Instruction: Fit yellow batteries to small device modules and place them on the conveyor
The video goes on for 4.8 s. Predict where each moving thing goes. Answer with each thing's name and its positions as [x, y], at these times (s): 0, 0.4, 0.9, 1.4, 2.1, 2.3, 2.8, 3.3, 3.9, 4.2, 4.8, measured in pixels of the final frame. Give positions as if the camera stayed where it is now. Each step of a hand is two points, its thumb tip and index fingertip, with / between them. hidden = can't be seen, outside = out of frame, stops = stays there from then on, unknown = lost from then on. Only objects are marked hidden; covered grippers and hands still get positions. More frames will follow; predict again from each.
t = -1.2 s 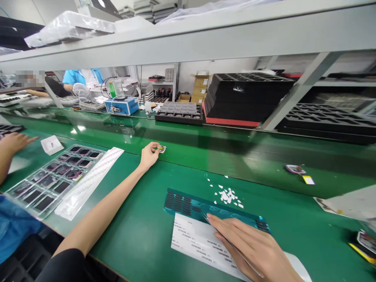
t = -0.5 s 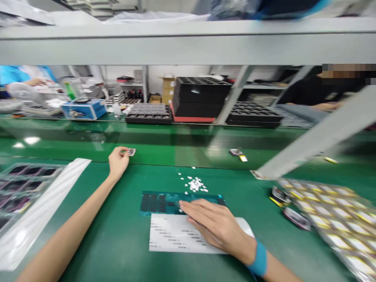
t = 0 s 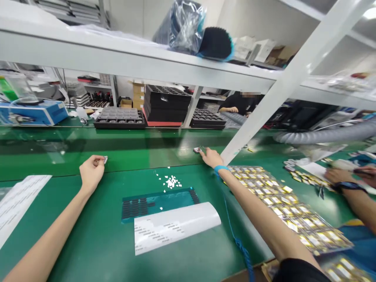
purple device module with yellow battery: [197, 150] [194, 158] [150, 197] [157, 202] [153, 199] [152, 199] [150, 202] [154, 202] [154, 198] [154, 198] [155, 203]
metal tweezers: [203, 150] [195, 153] [189, 176] [174, 236] [172, 223] [171, 225] [170, 225] [175, 217] [174, 220] [175, 221] [176, 226]
left hand: [103, 160]/[105, 159] [102, 162]/[105, 159] [147, 177]/[154, 184] [163, 207]/[165, 220] [157, 203]/[161, 204] [156, 204]/[161, 203] [154, 205]/[158, 208] [160, 208]/[163, 209] [159, 205]/[161, 208] [159, 208]/[161, 209] [163, 209]/[162, 216]
right hand: [197, 152]/[200, 150] [190, 155]/[192, 154] [160, 191]/[165, 197] [169, 216]/[165, 212] [164, 206]/[160, 201] [165, 208]/[159, 202] [164, 208]/[157, 206] [165, 203]/[162, 203] [165, 205]/[159, 201] [170, 204]/[162, 205] [170, 207]/[160, 208]

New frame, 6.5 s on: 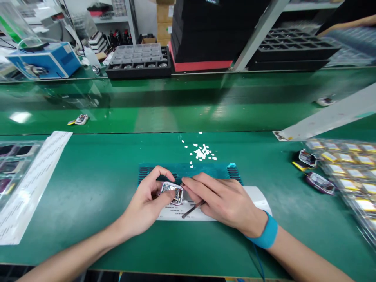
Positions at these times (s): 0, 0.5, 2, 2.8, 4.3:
purple device module with yellow battery: [172, 193] [171, 193] [180, 200] [181, 205] [192, 223]
metal tweezers: [193, 208] [190, 214] [195, 177] [200, 195] [253, 221]
left hand: [179, 189]/[173, 182] [175, 191]/[175, 189] [180, 191]/[174, 192] [186, 198]/[180, 198] [199, 223]/[203, 220]
right hand: [194, 183]/[184, 181] [197, 191]/[182, 187] [185, 183]/[191, 207] [198, 191]/[186, 196] [244, 214]/[241, 238]

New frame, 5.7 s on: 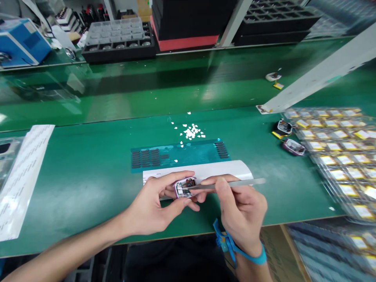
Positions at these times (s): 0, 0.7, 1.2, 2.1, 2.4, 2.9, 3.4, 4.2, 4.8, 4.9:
purple device module with yellow battery: [186, 187] [184, 188] [185, 184] [238, 189] [237, 175] [227, 170] [225, 171] [138, 126] [159, 152] [159, 153]
metal tweezers: [226, 184] [227, 188] [321, 199] [254, 139] [254, 141] [255, 140] [272, 102] [224, 155] [205, 182] [205, 183]
left hand: [192, 200]/[198, 176] [186, 191]/[195, 173] [184, 183]/[192, 180] [236, 187]/[238, 182] [237, 169]/[230, 174] [229, 166]/[225, 168] [224, 169]/[224, 168] [140, 130]/[142, 131] [164, 150]/[155, 159] [165, 151]/[156, 159]
right hand: [214, 176]/[198, 190] [214, 181]/[197, 185] [281, 176]/[259, 168] [255, 137]/[241, 150] [259, 138]/[253, 156] [251, 140]/[237, 145] [266, 98]/[238, 93] [208, 152]/[211, 143] [202, 181]/[185, 179] [200, 180]/[184, 180]

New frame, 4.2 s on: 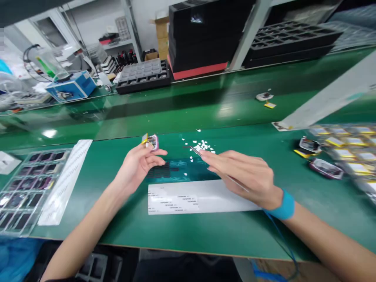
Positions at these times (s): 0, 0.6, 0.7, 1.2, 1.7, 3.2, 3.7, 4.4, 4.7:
purple device module with yellow battery: [152, 143] [162, 163] [162, 163] [165, 166] [168, 169] [171, 167] [136, 136] [132, 128] [129, 129]
white-rimmed device module with yellow battery: [264, 96] [264, 96] [264, 96] [264, 96] [264, 96] [264, 96] [264, 96] [234, 101] [233, 103]
metal tweezers: [220, 169] [207, 194] [208, 195] [210, 200] [215, 203] [217, 199] [214, 196] [245, 99] [241, 104]
left hand: [153, 146]/[155, 147] [172, 163]/[164, 170] [173, 164]/[165, 170] [177, 168]/[170, 173] [177, 171]/[170, 174] [181, 172]/[177, 162] [140, 137]/[135, 130] [145, 136]/[148, 137] [144, 137]/[147, 139]
right hand: [211, 167]/[204, 158] [206, 194]/[188, 190] [204, 193]/[188, 191] [203, 194]/[187, 193] [204, 196]/[190, 192] [204, 190]/[189, 183] [205, 187]/[191, 185] [233, 109]/[239, 103] [229, 110]/[234, 108]

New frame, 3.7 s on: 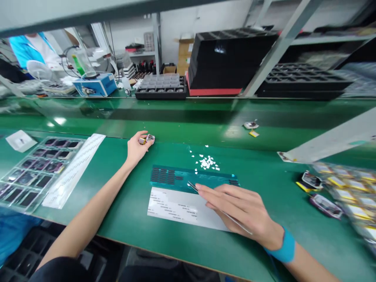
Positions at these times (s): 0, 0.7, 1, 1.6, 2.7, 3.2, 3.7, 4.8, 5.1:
purple device module with yellow battery: [149, 139] [147, 131] [143, 131] stops
white-rimmed device module with yellow battery: [251, 125] [250, 124] [246, 125] [200, 150] [191, 179] [189, 179] [190, 178] [188, 185] [187, 185]
metal tweezers: [220, 208] [258, 125] [254, 128] [209, 143] [211, 207] [203, 206] [206, 201] [207, 191] [210, 173]
left hand: [153, 140]/[149, 133] [158, 141]/[160, 142] [157, 141]/[159, 143] [179, 151]/[191, 158] [192, 184]/[196, 179] [190, 182]/[194, 180] [186, 176]/[189, 175] [195, 183]/[196, 186] [192, 183]/[194, 184]
right hand: [211, 199]/[199, 194] [246, 132]/[252, 127] [242, 131]/[246, 130] [197, 148]/[198, 158] [199, 186]/[198, 181] [201, 187]/[194, 184] [197, 183]/[192, 179] [216, 174]/[201, 170] [220, 170]/[203, 160]

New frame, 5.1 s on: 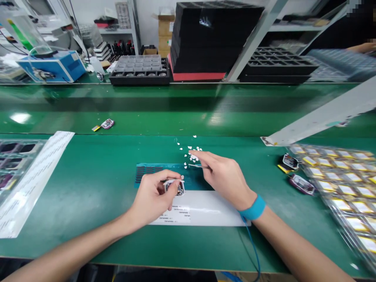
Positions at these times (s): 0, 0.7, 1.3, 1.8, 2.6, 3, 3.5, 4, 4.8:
white-rimmed device module with yellow battery: [175, 187] [174, 184] [174, 185] [173, 187] [177, 191] [182, 200] [179, 192] stops
metal tweezers: [199, 166] [195, 194] [188, 207] [194, 205] [201, 191] [240, 175] [228, 152] [197, 177] [197, 172]
left hand: [181, 182]/[182, 182] [179, 182]/[179, 176] [177, 187]/[184, 176] [177, 186]/[183, 179] [180, 191]/[189, 181] [185, 196]/[190, 196] [179, 186]/[183, 183] stops
right hand: [208, 162]/[190, 153] [198, 175]/[184, 175] [195, 185]/[181, 178] [187, 185]/[178, 181] [183, 184]/[189, 188] [261, 170]/[212, 161] [218, 144]/[215, 154] [190, 178]/[191, 185] [184, 170]/[192, 186]

